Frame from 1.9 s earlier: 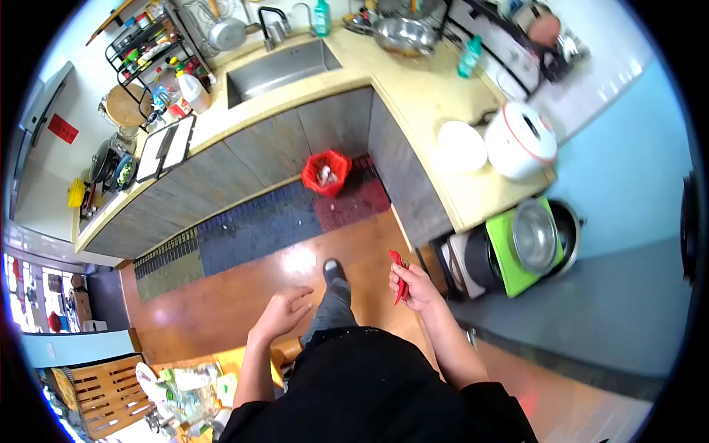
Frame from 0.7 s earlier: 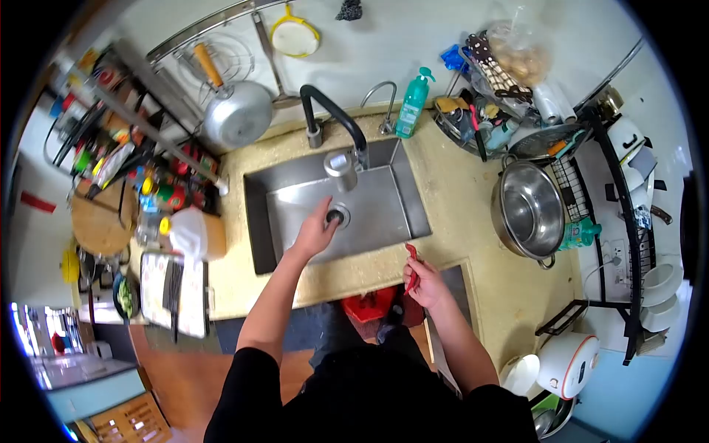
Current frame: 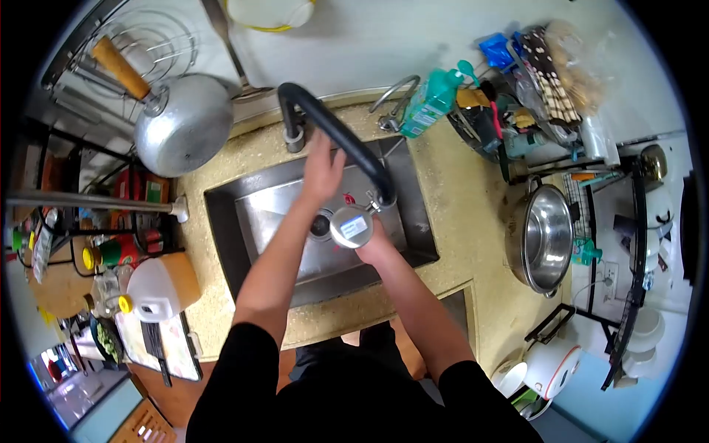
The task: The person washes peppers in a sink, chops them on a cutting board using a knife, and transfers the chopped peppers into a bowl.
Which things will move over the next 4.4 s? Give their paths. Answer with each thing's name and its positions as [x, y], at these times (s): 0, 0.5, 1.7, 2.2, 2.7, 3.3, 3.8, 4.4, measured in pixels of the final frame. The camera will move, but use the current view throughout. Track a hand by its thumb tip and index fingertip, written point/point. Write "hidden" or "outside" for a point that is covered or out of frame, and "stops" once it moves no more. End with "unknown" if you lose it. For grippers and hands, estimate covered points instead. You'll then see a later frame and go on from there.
bunch of red chili peppers: [351, 202] [324, 222] [335, 219] [315, 228] [321, 230] [329, 230] [321, 227] [337, 225]
left hand: [344, 150]/[329, 131] [316, 194]/[329, 192] [331, 196]/[348, 196] [310, 213]/[324, 211] [303, 207]/[324, 209] [333, 212]/[343, 204] [311, 207]/[322, 209] [333, 201]/[348, 211]
right hand: [345, 214]/[344, 210] [324, 209]/[329, 198] [343, 211]/[344, 204] [325, 212]/[324, 207] [331, 213]/[335, 210] [344, 212]/[347, 213] [347, 239]/[347, 234] [351, 226]/[357, 212]

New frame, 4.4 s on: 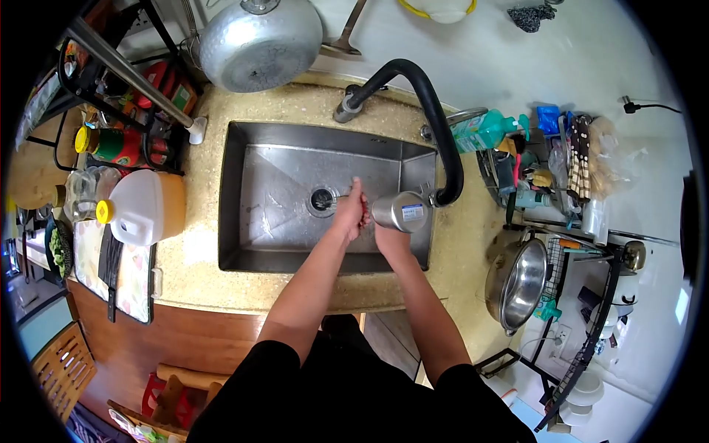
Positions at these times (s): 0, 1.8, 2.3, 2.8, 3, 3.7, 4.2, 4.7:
bunch of red chili peppers: [364, 206] [313, 217] [272, 279] [234, 340] [89, 264] [76, 256] stops
left hand: [358, 182]/[367, 197] [316, 229]/[319, 229] [314, 246]/[309, 241] [221, 332]/[227, 329] [93, 273]/[92, 267] [71, 344]/[72, 331] [91, 294]/[93, 289] [82, 257]/[83, 254]
right hand: [369, 212]/[376, 202] [409, 295]/[409, 280] [362, 320]/[368, 295] [305, 345]/[317, 339] [149, 335]/[154, 329] [83, 349]/[83, 335] [152, 335]/[159, 331] [95, 315]/[99, 310]

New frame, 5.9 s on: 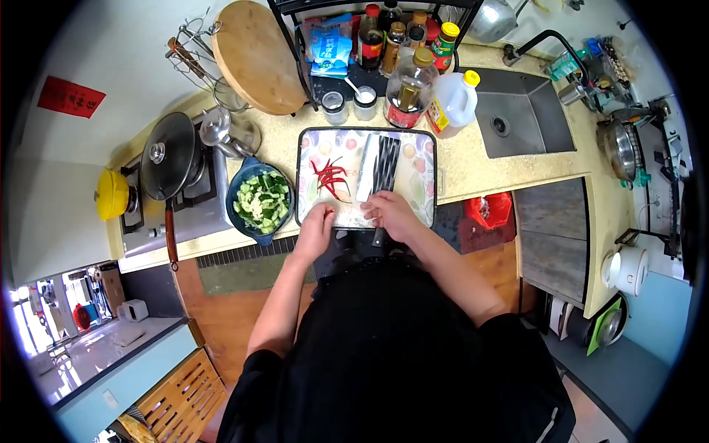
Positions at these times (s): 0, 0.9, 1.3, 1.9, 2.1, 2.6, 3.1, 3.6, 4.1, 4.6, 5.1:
single red chili pepper: [332, 213] [349, 214] [352, 211] hidden hidden hidden hidden hidden hidden hidden hidden
single red chili pepper: hidden hidden hidden hidden [351, 197] [352, 215] [341, 200] hidden hidden hidden hidden
single red chili pepper: hidden hidden hidden hidden hidden hidden hidden hidden [342, 188] [358, 209] [341, 194]
left hand: [334, 214]/[335, 210] [361, 212]/[364, 217] [357, 208]/[357, 207] [341, 184]/[338, 179] [361, 197]/[360, 200] [365, 214]/[370, 218] [347, 201]/[343, 198] [333, 181]/[329, 178] [349, 186]/[350, 186] [367, 212]/[367, 207] [341, 194]/[338, 187]
right hand: [368, 199]/[366, 204] [365, 204]/[368, 207] [375, 194]/[377, 201] [386, 210]/[382, 208] [373, 205]/[377, 201] [365, 204]/[368, 207] [378, 188]/[380, 194] [395, 190]/[391, 198] [370, 197]/[370, 197] [369, 199]/[371, 205] [390, 188]/[396, 195]

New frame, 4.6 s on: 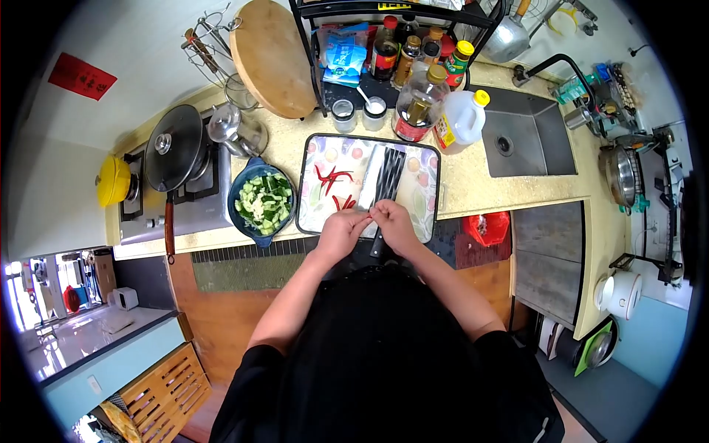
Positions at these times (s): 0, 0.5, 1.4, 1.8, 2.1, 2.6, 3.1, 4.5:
single red chili pepper: [360, 218] [343, 202] hidden hidden hidden hidden hidden hidden
left hand: [368, 222]/[368, 217] [344, 202]/[342, 195] [361, 215]/[366, 216] [355, 210]/[353, 204] [344, 189]/[341, 182] [351, 181]/[349, 176] [374, 211]/[374, 205] [373, 214]/[375, 216]
right hand: [371, 209]/[373, 216] [393, 200]/[398, 207] [364, 207]/[365, 210] [378, 198]/[382, 204] [390, 205]/[385, 209] [374, 205]/[375, 207] [377, 200]/[379, 207] [375, 206]/[379, 207]

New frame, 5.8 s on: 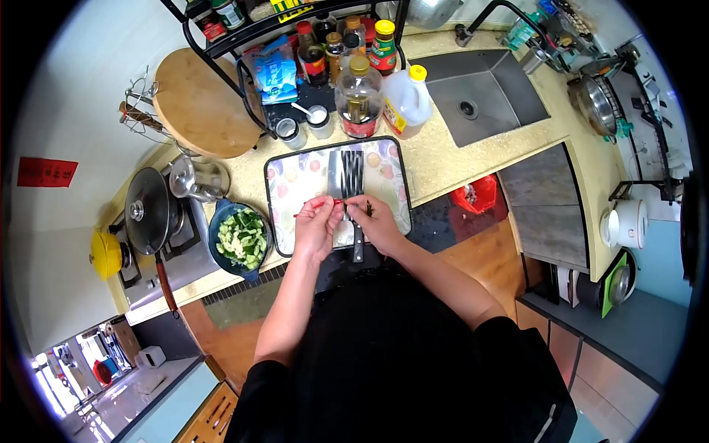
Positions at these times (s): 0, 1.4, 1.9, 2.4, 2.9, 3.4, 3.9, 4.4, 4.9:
bunch of red chili peppers: hidden hidden [320, 210] [313, 208] [304, 211] stops
cleaver with black handle: [347, 179] [347, 179] [347, 179] [347, 188] [357, 189] [345, 192] [342, 194] stops
left hand: [327, 199]/[328, 198] [323, 198]/[319, 194] [322, 210]/[309, 200] [316, 219]/[312, 206] [332, 222]/[331, 211] [345, 216]/[341, 207] [344, 219]/[341, 211] [345, 215]/[343, 207] [347, 212]/[346, 207]
right hand: [351, 208]/[351, 211] [512, 193]/[505, 193] [446, 207]/[447, 207] [354, 227]/[367, 198] [378, 223]/[384, 206] [372, 221]/[378, 220] [371, 221]/[376, 219] [370, 221]/[374, 217] [375, 222]/[373, 215]

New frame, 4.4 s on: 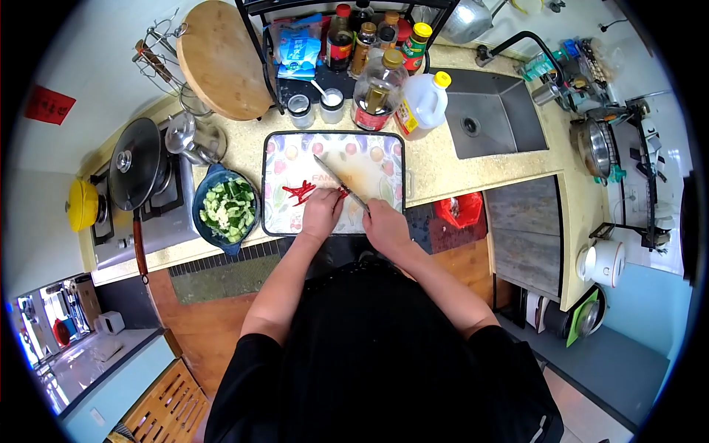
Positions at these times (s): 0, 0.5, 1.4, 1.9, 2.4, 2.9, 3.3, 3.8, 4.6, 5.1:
cleaver with black handle: [339, 181] [336, 181] [333, 185] [332, 188] [333, 187] [330, 184] [328, 180] [327, 181] [324, 179] [322, 174]

